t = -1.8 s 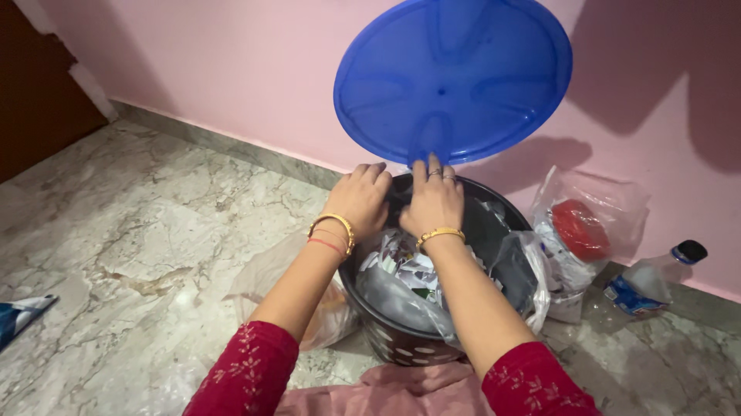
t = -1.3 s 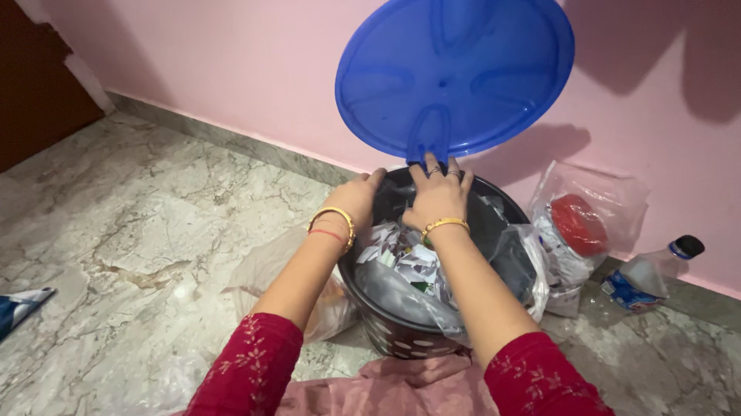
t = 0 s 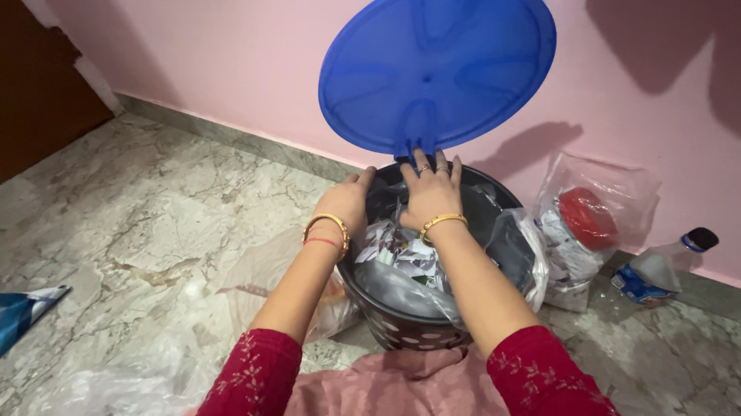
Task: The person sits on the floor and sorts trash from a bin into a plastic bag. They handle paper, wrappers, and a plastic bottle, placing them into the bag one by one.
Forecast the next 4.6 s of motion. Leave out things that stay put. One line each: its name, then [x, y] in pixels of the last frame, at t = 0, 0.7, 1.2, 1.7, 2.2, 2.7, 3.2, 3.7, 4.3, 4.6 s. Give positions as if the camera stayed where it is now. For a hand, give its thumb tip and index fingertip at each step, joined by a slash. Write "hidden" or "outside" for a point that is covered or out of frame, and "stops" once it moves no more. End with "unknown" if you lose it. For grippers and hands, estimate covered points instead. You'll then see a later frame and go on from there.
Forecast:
round blue bin lid: [433, 72] [441, 87] [432, 72] [425, 69] [425, 69] [425, 69] [425, 69] [420, 71] [408, 75] [405, 75]
left hand: [355, 224]/[370, 167] [347, 210]/[369, 168] [348, 234]/[365, 172] [363, 210]/[368, 167] [309, 214]/[295, 184] [268, 254]/[266, 233] [358, 232]/[329, 182] [332, 213]/[339, 180] [333, 225]/[331, 188] [336, 234]/[327, 188]
right hand: [406, 211]/[406, 165] [407, 216]/[402, 168] [410, 217]/[403, 172] [387, 197]/[386, 153] [352, 192]/[347, 163] [266, 287]/[267, 248] [381, 193]/[384, 145] [406, 189]/[396, 157] [386, 205]/[386, 161] [385, 205]/[384, 160]

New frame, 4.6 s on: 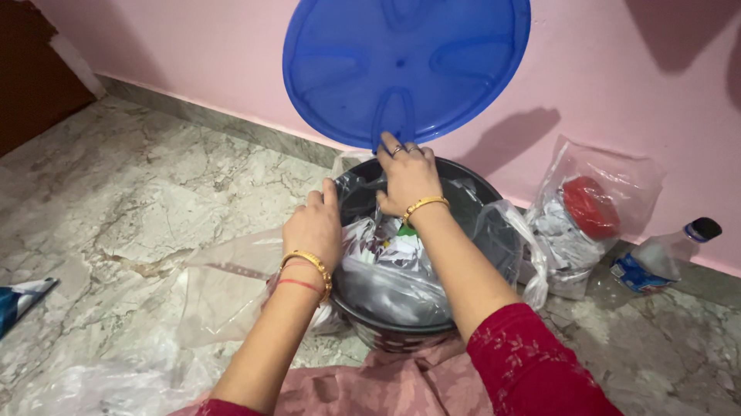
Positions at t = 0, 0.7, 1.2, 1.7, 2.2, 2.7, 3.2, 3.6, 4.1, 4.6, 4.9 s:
left hand: [332, 226]/[322, 179] [327, 220]/[322, 179] [333, 226]/[323, 183] [330, 220]/[323, 181] [327, 220]/[322, 180] [327, 220]/[322, 179] [328, 224]/[323, 180] [328, 221]/[321, 181] [328, 225]/[320, 179] [331, 224]/[321, 179] [342, 202]/[325, 173]
right hand: [382, 196]/[381, 150] [380, 199]/[381, 150] [380, 199]/[380, 151] [379, 198]/[378, 148] [378, 198]/[378, 150] [379, 198]/[380, 150] [379, 201]/[381, 151] [376, 199]/[376, 150] [376, 201]/[378, 150] [351, 184]/[352, 142] [306, 192]/[306, 174]

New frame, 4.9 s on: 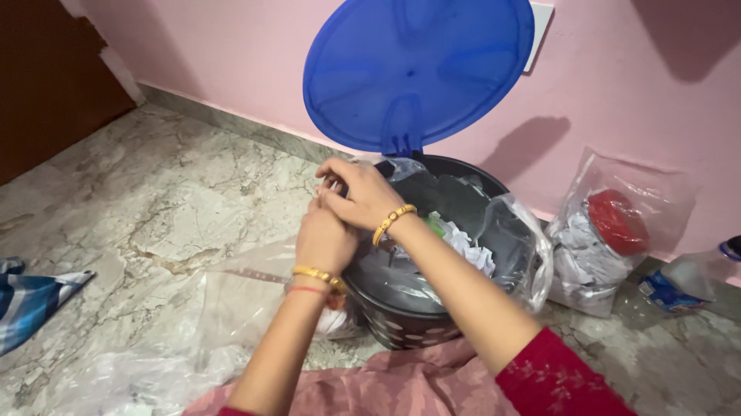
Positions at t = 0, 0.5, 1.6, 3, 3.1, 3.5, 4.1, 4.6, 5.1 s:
clear plastic bag with red and yellow wrappers: [262, 295] [262, 295] [283, 318] [319, 223] stops
left hand: [354, 203]/[340, 175] [318, 228]/[311, 200] [256, 278]/[281, 269] [395, 316]/[381, 298] [396, 314]/[374, 288] [379, 325]/[358, 294] [372, 316]/[360, 285] [429, 195]/[417, 186] [449, 276]/[447, 239]
right hand: [321, 193]/[322, 175] [317, 228]/[320, 208] [317, 224]/[319, 208] [317, 218]/[319, 217] [317, 218]/[320, 216] [327, 212]/[330, 210] [327, 213]/[330, 210] stops

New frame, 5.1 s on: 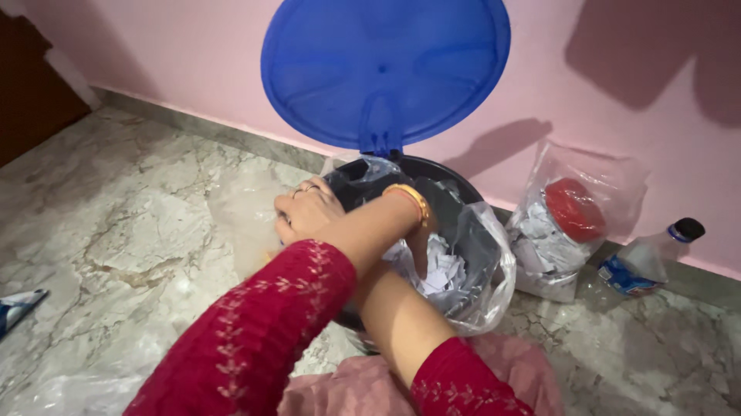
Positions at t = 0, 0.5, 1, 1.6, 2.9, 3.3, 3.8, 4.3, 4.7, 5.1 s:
clear plastic bag with red and yellow wrappers: [252, 220] [252, 220] [252, 220] [252, 220] [252, 220] [252, 220] [271, 284] [277, 290] [268, 286] [229, 286]
handful of white paper scraps: hidden hidden hidden [435, 234] [287, 160] [240, 189] [262, 227] [264, 247] [266, 274] [212, 292]
left hand: [417, 278]/[418, 239] [427, 291]/[450, 252] [439, 292]/[446, 265] [429, 242]/[434, 223] [269, 146]/[268, 139] [207, 172]/[214, 164] [253, 204]/[261, 204] [264, 239]/[265, 230] [252, 260]/[250, 249] [197, 222]/[193, 228]
right hand: [279, 221]/[286, 217] [282, 221]/[288, 219] [280, 223]/[286, 221] [283, 223]/[290, 222] [286, 224]/[291, 220] [282, 221]/[287, 217] [285, 220]/[287, 215] [285, 220]/[270, 199] [282, 221]/[262, 189] [271, 223]/[263, 183]

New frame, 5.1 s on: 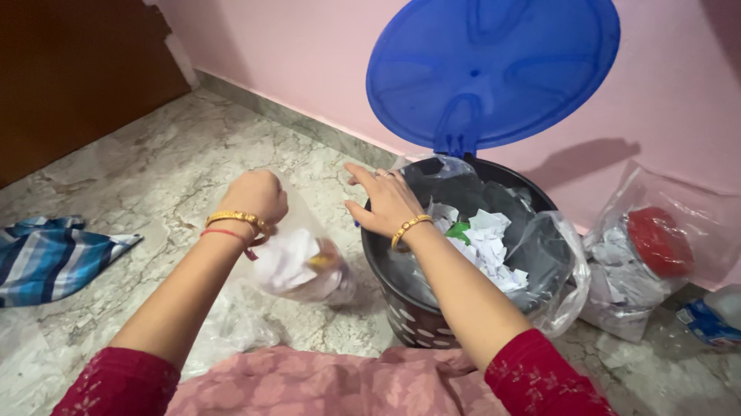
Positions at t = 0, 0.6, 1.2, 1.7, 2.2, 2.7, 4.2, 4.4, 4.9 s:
clear plastic bag with red and yellow wrappers: [301, 257] [304, 261] [314, 245] [321, 252] [318, 247] [318, 241] [312, 233] [315, 231] [343, 227]
handful of white paper scraps: [286, 259] [304, 265] [327, 275] [327, 273] [326, 271] hidden hidden hidden hidden
left hand: [282, 195]/[278, 200] [315, 217]/[335, 193] [316, 274]/[327, 268] [322, 286]/[333, 274] [311, 286]/[321, 263] [317, 286]/[323, 245] [337, 258]/[341, 248] [333, 258]/[339, 250] [421, 193]/[433, 184]
right hand: [349, 205]/[347, 167] [335, 228]/[357, 220] [351, 218]/[360, 218] [353, 220]/[360, 218] [353, 219]/[362, 218] [355, 222]/[362, 220] [351, 225]/[357, 220] stops

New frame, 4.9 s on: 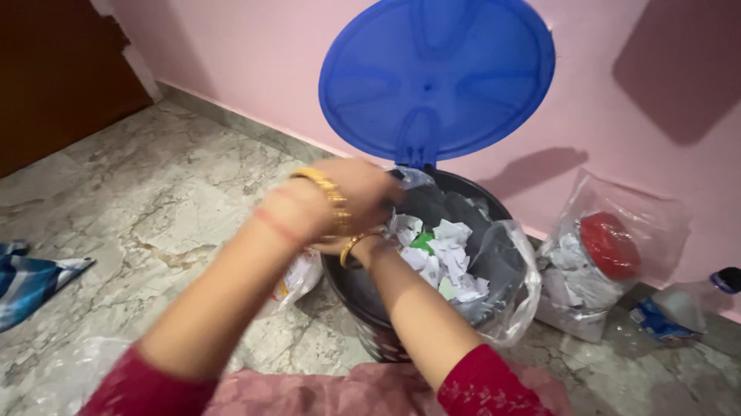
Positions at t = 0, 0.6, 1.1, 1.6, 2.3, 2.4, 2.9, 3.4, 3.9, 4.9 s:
bunch of crumpled white paper: hidden hidden [480, 287] [485, 278] [482, 294] [481, 295] [476, 287] [406, 186] [270, 238] [304, 265]
left hand: [374, 212]/[388, 202] [454, 295]/[463, 285] [462, 283]/[475, 277] [467, 275]/[482, 262] [490, 287]/[501, 290] [499, 280]/[506, 284] [483, 294]/[489, 295] [403, 182]/[412, 178] [272, 237]/[273, 231] [280, 295]/[293, 289]
right hand: [306, 242]/[314, 237] [303, 245]/[313, 239] [306, 238]/[315, 236] [307, 236]/[313, 235] [306, 236]/[314, 236] [306, 235]/[314, 236] [306, 238]/[315, 239] [308, 225]/[304, 213] [311, 239]/[320, 234] [313, 237]/[319, 233]

